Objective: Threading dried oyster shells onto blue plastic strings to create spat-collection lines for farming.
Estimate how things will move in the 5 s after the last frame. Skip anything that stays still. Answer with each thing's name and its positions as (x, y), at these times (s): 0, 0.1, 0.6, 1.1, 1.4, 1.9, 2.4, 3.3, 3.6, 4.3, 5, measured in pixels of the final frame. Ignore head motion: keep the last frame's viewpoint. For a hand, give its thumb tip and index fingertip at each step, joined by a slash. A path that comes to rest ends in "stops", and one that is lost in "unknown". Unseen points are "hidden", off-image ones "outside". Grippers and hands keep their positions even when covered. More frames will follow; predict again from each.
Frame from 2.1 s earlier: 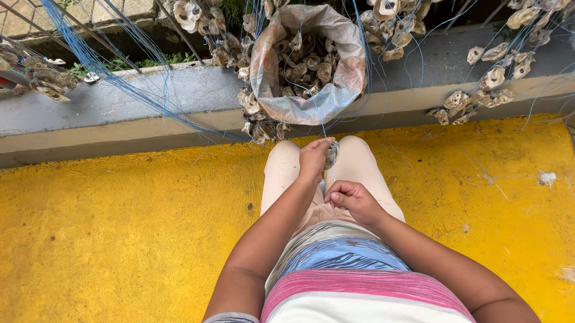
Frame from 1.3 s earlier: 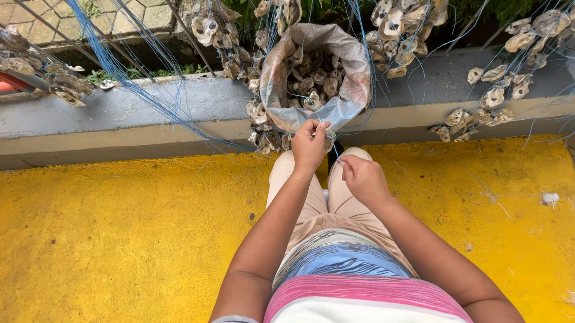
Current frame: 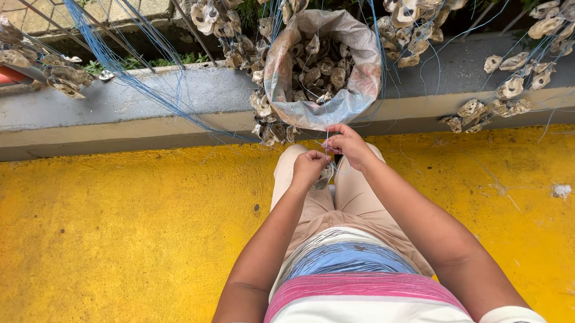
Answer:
dried oyster shell: (324, 176) (325, 175) (321, 168) (328, 170) (335, 169) (331, 168) (323, 165) (327, 165) (329, 161) (328, 188) (280, 157)
blue plastic string: (328, 142) (329, 142) (331, 160) (344, 142) (344, 143) (340, 146) (327, 150) (318, 150) (318, 149) (336, 143) (290, 123)
left hand: (330, 158)/(328, 160) (330, 157)/(328, 159) (326, 152)/(326, 151) (337, 152)/(343, 141) (345, 152)/(345, 152) (341, 145)/(342, 146) (326, 138)/(328, 139) (311, 125)/(311, 124) (313, 124)/(311, 124) (324, 167)/(329, 167) (268, 242)/(269, 243)
right hand: (331, 141)/(327, 130) (330, 140)/(326, 130) (333, 154)/(328, 142) (350, 143)/(356, 134) (349, 156)/(355, 145) (354, 152)/(346, 148) (357, 191)/(354, 193) (340, 190)/(343, 197) (340, 191)/(343, 198) (359, 194)/(361, 194) (348, 196)/(348, 194)

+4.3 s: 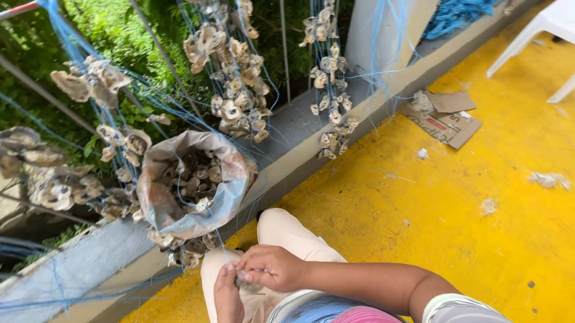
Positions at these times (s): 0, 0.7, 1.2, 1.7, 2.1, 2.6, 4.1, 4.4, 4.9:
dried oyster shell: (249, 284) (191, 287) (181, 297) (171, 281) hidden hidden hidden hidden hidden
blue plastic string: (222, 245) (184, 251) (165, 282) (172, 322) (164, 296) hidden hidden hidden hidden
blue plastic string: hidden hidden hidden hidden hidden (119, 74) (128, 94) (160, 157) (173, 196)
left hand: (235, 268)/(238, 265) outside outside outside outside/(163, 322) (135, 154)/(136, 145) (116, 93)/(126, 89) (177, 183)/(188, 183) (190, 244)/(199, 247)
right hand: (248, 278)/(252, 276) (243, 286)/(245, 282) (257, 275)/(256, 271) (257, 256)/(255, 253) (174, 162)/(165, 160) (140, 91)/(138, 83) (149, 114)/(142, 100) (217, 209)/(216, 217) (312, 230)/(314, 228)

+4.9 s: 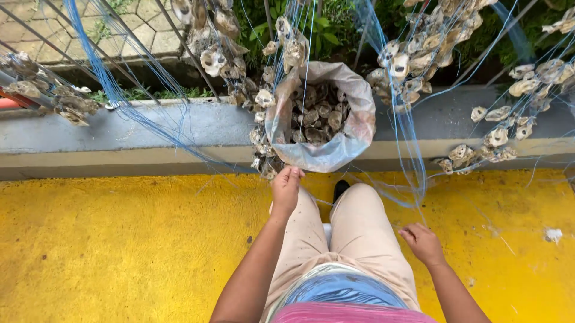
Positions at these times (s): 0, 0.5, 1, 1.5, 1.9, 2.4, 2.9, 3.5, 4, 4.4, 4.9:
blue plastic string: (303, 112) (298, 143) (353, 221) (285, 251) (282, 254) (308, 248) (364, 226) (350, 222) (336, 164) (355, 228) (336, 172)
dried oyster shell: hidden hidden hidden hidden hidden hidden hidden (335, 90) (321, 151) (328, 169) (327, 190)
left hand: (296, 169)/(302, 177) (295, 183)/(301, 189) (305, 175)/(288, 151) (343, 223)/(345, 227) (358, 224)/(364, 232) (317, 110)/(323, 102) (343, 102)/(334, 100) (336, 92)/(336, 87) (309, 151)/(322, 138) (322, 175)/(329, 158) (331, 195)/(331, 178)
right hand: (403, 231)/(405, 229) (434, 249)/(431, 231) (409, 216)/(409, 210) (408, 247)/(393, 244) (387, 222)/(383, 215) (400, 202)/(393, 198) (392, 195)/(386, 193) (388, 188)/(383, 185) (341, 171)/(342, 168) (334, 173)/(336, 170) (353, 162)/(348, 162)

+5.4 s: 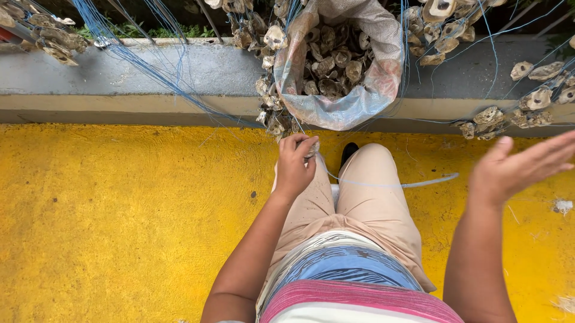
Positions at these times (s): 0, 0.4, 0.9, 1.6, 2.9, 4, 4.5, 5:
blue plastic string: (346, 181) (343, 163) (357, 145) (353, 136) outside outside outside outside
dried oyster shell: (311, 149) (331, 158) (353, 136) (359, 74) outside outside outside outside
left hand: (310, 158)/(314, 138) (336, 168)/(333, 142) (352, 146)/(357, 124) (354, 79)/(355, 49) outside outside outside outside
right hand: (510, 145)/(572, 141) (345, 172)/(343, 170) (368, 172)/(361, 160) (349, 183)/(344, 177) outside outside outside outside

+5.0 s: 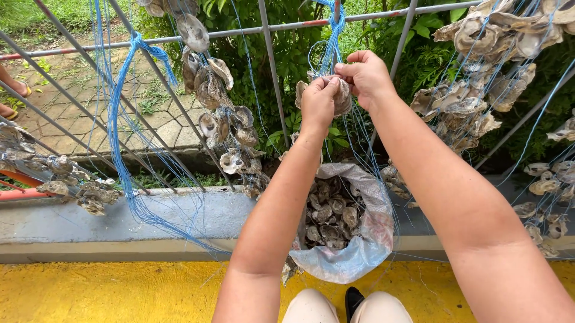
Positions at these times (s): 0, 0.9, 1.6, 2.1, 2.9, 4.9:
blue plastic string: (331, 63) (326, 66) (378, 140) (387, 197) (350, 98) (355, 159)
left hand: (335, 78)/(342, 78) (332, 81)/(337, 77) (332, 79)/(336, 74) (335, 81)/(337, 73) (335, 79)/(342, 71) (349, 116)/(342, 119)
right hand: (339, 63)/(348, 57) (340, 65)/(337, 62) (438, 228)/(418, 224) outside (358, 114)/(359, 117) (358, 179)/(357, 183)

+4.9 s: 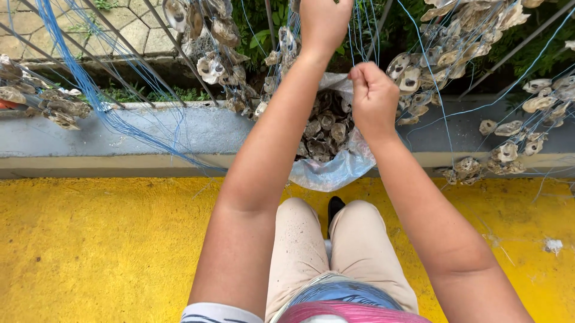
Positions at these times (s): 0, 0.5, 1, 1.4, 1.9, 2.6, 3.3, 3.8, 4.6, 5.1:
blue plastic string: (352, 49) (331, 78) (321, 215) (288, 212) (323, 216) (336, 217) (330, 217) (380, 166) (389, 181) (384, 187)
left hand: outside (333, 37)/(329, 45) (301, 199)/(300, 200) (347, 243)/(349, 218) (293, 216)/(296, 216) (287, 217)/(290, 218) (317, 127)/(321, 111) (301, 124)/(302, 118) (322, 135)/(322, 129) (301, 143)/(299, 138)
right hand: (353, 73)/(351, 78) (339, 111)/(337, 106) (387, 245)/(385, 240) (350, 231)/(354, 229) (419, 234)/(423, 229) (522, 219)/(509, 224) (444, 223)/(442, 221) (338, 179)/(337, 179) (343, 186)/(342, 186) (344, 186)/(344, 186)

